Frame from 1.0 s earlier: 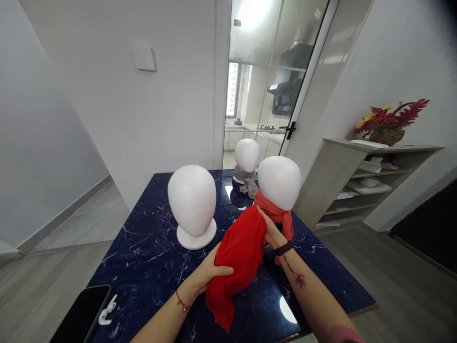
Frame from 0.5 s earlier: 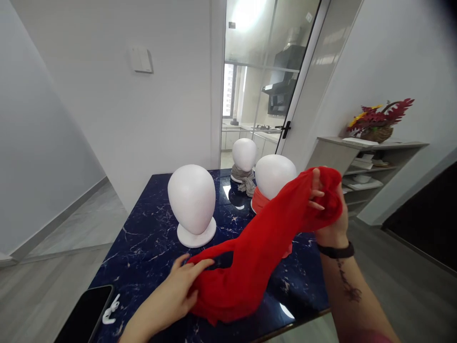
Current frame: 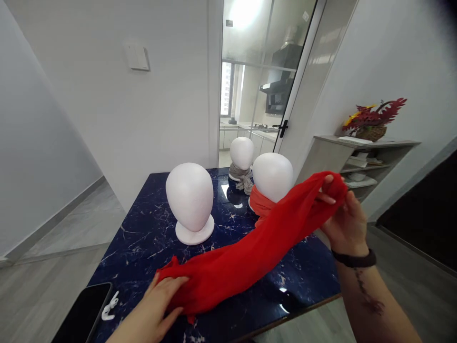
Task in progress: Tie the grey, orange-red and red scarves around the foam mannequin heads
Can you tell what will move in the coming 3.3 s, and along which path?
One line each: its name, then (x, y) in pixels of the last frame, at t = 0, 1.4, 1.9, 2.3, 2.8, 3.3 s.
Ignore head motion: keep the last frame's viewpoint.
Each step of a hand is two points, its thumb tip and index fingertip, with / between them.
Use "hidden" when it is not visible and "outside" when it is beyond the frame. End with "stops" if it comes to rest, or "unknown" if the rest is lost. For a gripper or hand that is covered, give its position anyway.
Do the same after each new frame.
red scarf: (250, 252) (194, 287) (206, 216) (212, 265) (198, 275) (200, 275)
left hand: (177, 301)/(191, 277) (187, 235)/(195, 262) (141, 225)/(139, 239) (106, 181)/(109, 169) (155, 214)/(159, 202) (188, 234)/(193, 229)
right hand: (344, 190)/(340, 181) (244, 231)/(228, 207) unknown

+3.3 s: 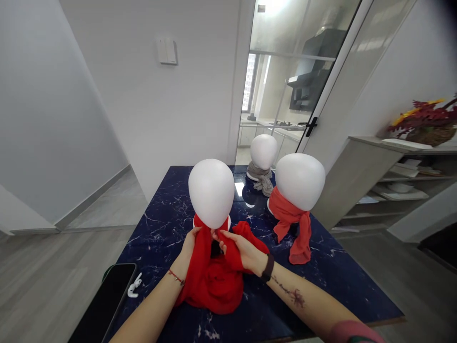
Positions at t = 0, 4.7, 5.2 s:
red scarf: (216, 272) (212, 256) (210, 263)
right hand: (221, 231)/(217, 232) (205, 293)/(213, 290) (159, 304)/(171, 289)

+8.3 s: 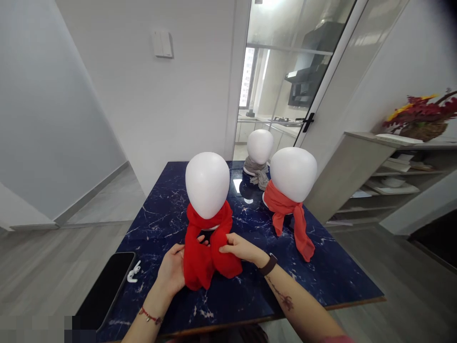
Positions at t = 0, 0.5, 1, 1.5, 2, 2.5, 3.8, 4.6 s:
red scarf: (209, 243) (208, 243) (209, 242) (207, 241) (209, 239) (206, 233) (208, 231) (206, 228)
left hand: (190, 245)/(199, 240) (210, 258)/(214, 246) (207, 259)/(215, 244) (195, 251)/(196, 238) (199, 270)/(204, 247) (194, 240)/(197, 236) (201, 231)/(194, 229) (201, 236)/(195, 232)
right hand: (216, 252)/(216, 250) (202, 275)/(197, 273) (221, 234)/(221, 236) (222, 243)/(219, 242) (225, 229)/(225, 226) (209, 250)/(210, 251) (211, 247)/(206, 230) (203, 220)/(203, 235)

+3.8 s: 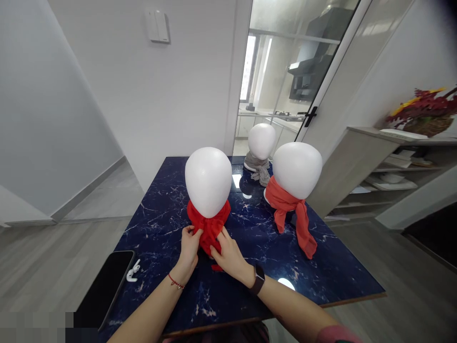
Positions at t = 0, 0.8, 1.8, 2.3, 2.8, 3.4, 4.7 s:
red scarf: (209, 229) (207, 225) (205, 222) (207, 229) (208, 239) (211, 240) (209, 234)
left hand: (202, 228)/(195, 227) (203, 234)/(196, 230) (174, 238)/(177, 238) (207, 251)/(209, 246) (207, 236)/(199, 233) (196, 207)/(196, 211) (188, 209)/(194, 207)
right hand: (213, 245)/(208, 228) (204, 217)/(204, 232) (226, 211)/(223, 211) (205, 258)/(204, 255) (211, 247)/(209, 247) (225, 205)/(225, 202) (229, 210)/(225, 210)

